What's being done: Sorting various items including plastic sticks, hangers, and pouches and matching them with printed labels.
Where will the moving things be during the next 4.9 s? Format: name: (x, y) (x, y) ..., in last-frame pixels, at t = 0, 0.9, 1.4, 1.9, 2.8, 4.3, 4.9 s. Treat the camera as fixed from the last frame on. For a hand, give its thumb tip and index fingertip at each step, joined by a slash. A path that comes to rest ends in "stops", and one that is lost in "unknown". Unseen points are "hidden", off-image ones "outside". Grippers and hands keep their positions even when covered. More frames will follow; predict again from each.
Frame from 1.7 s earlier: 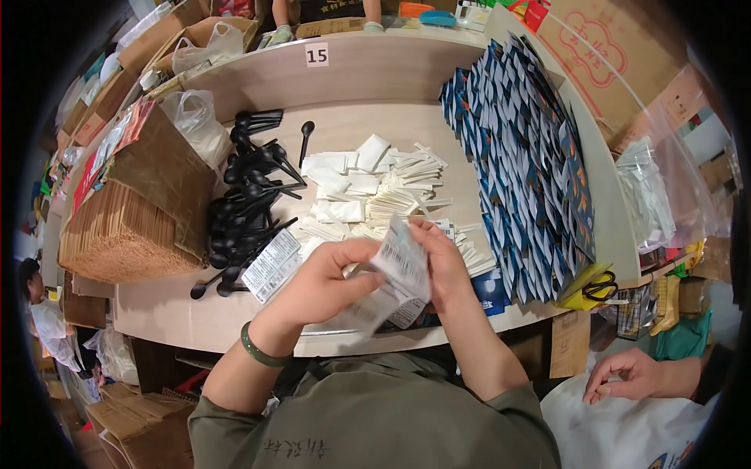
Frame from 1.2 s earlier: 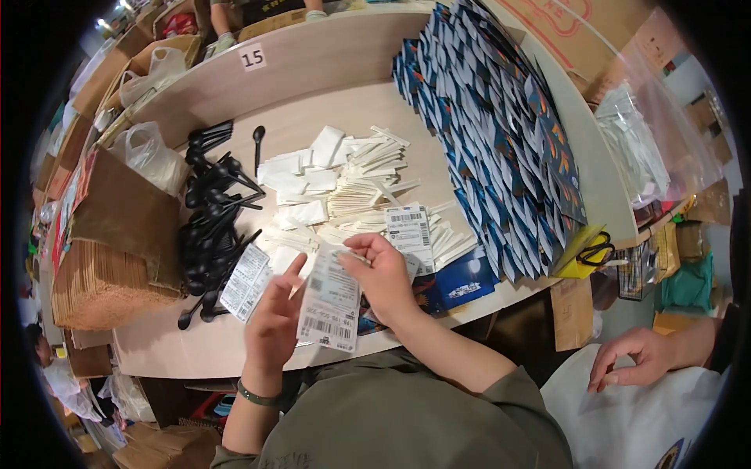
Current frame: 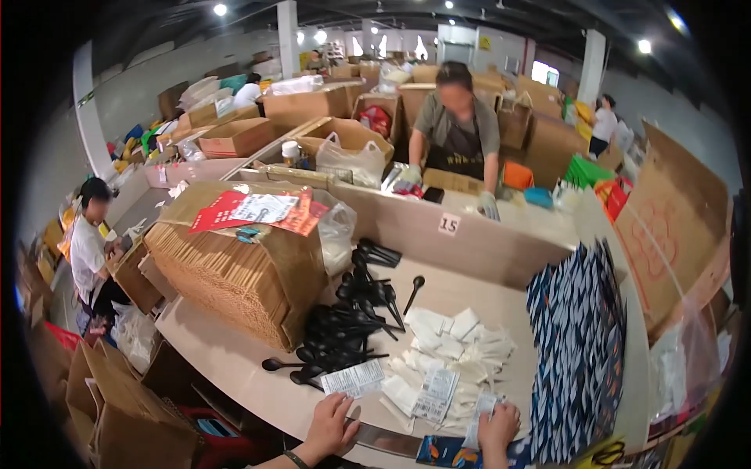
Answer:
white shipping label with attached slip: (352, 379) (352, 379) (352, 379) (352, 379) (358, 373) (438, 392) (432, 395)
white barcode shipping label: (488, 405) (488, 405) (488, 405) (491, 410) (495, 427) (492, 399) (492, 399)
narrow pale printed slip: (479, 423) (475, 417) (473, 414) (479, 408) (491, 434) (496, 403) (496, 403)
left hand: (357, 425)/(350, 402) (364, 415)/(357, 394) (359, 420)/(353, 398) (353, 417)/(349, 396) (348, 394)/(338, 365) (416, 398)/(416, 369) (421, 392)/(422, 366)
right hand: (484, 416)/(493, 413) (499, 397)/(505, 395) (478, 406)/(489, 406) (498, 403)/(510, 390) (508, 420)/(506, 411) (452, 411)/(455, 405) (469, 419)/(461, 419)

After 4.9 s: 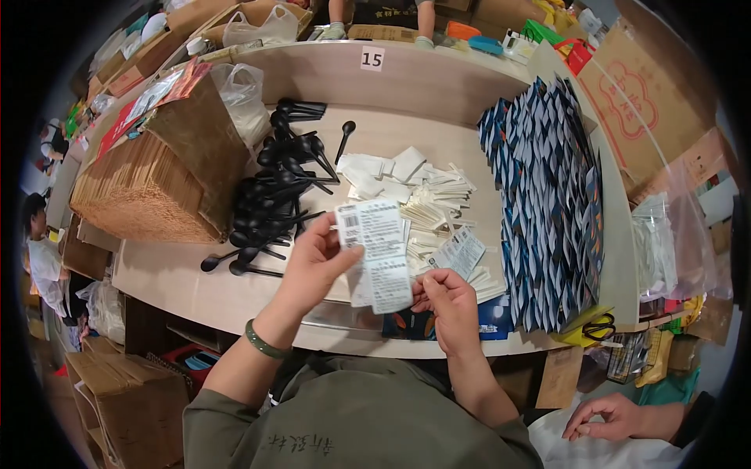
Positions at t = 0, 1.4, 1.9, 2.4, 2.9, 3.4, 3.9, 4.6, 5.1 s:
white shipping label with attached slip: (374, 253) (337, 257) (343, 262) (349, 267) (337, 265) (297, 267) stops
narrow pale printed slip: (464, 258) (464, 258) (464, 258) (464, 258) (464, 258) (464, 258) (456, 262) (447, 264) (451, 268)
left hand: (361, 253)/(358, 220) (328, 254)/(325, 232) (334, 258)/(331, 238) (339, 263)/(338, 244) (338, 277)/(333, 253) (296, 278)/(288, 255) stops
right hand: (429, 280)/(420, 281) (401, 289)/(398, 292) (394, 293)/(389, 298) (388, 289)/(381, 294) (366, 302)/(365, 300) (448, 295)/(448, 294) (454, 260)/(475, 230) (455, 252)/(467, 244) (455, 252)/(463, 246)

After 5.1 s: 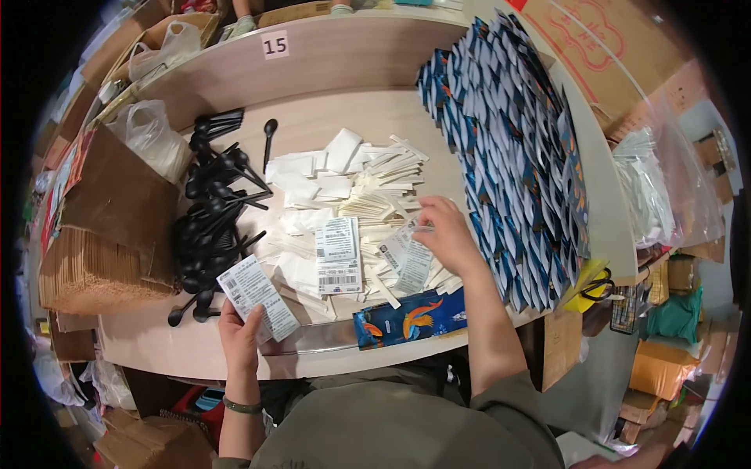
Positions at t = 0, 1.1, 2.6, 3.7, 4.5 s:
white barcode shipping label: (404, 252) (430, 268) (526, 268) (519, 245) hidden
narrow pale printed slip: (415, 260) (432, 274) (529, 249) (521, 217) hidden
right hand: (419, 235)/(427, 227) (462, 250)/(459, 240) (557, 254)/(559, 241) (539, 249)/(522, 223) (346, 272)/(363, 230)

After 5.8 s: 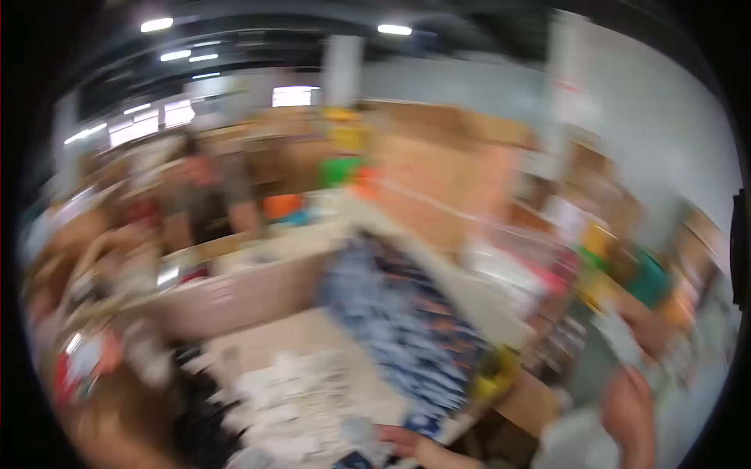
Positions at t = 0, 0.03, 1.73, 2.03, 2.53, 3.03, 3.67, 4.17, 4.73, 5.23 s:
white shipping label with attached slip: hidden hidden (273, 458) (273, 462) (273, 461) (254, 451) (259, 431) (282, 412) (264, 406) hidden
white barcode shipping label with slip: (365, 439) (356, 436) (395, 430) (391, 415) (397, 422) (393, 431) (371, 442) (381, 437) (343, 435) (380, 431)
left hand: outside/(250, 463) outside (278, 468)/(248, 452) (277, 468)/(245, 455) outside/(245, 455) (256, 460)/(232, 443) (262, 448)/(246, 423) (280, 429)/(271, 416) (265, 439)/(261, 425) (255, 436)/(254, 425)
right hand: (387, 424)/(368, 415) (379, 418)/(359, 408) (399, 426)/(385, 424) (396, 420)/(385, 422) (400, 419)/(385, 418) (397, 425)/(381, 417) (383, 437)/(368, 434) (387, 435)/(372, 432) (365, 433)/(352, 430) (539, 437)/(526, 436)

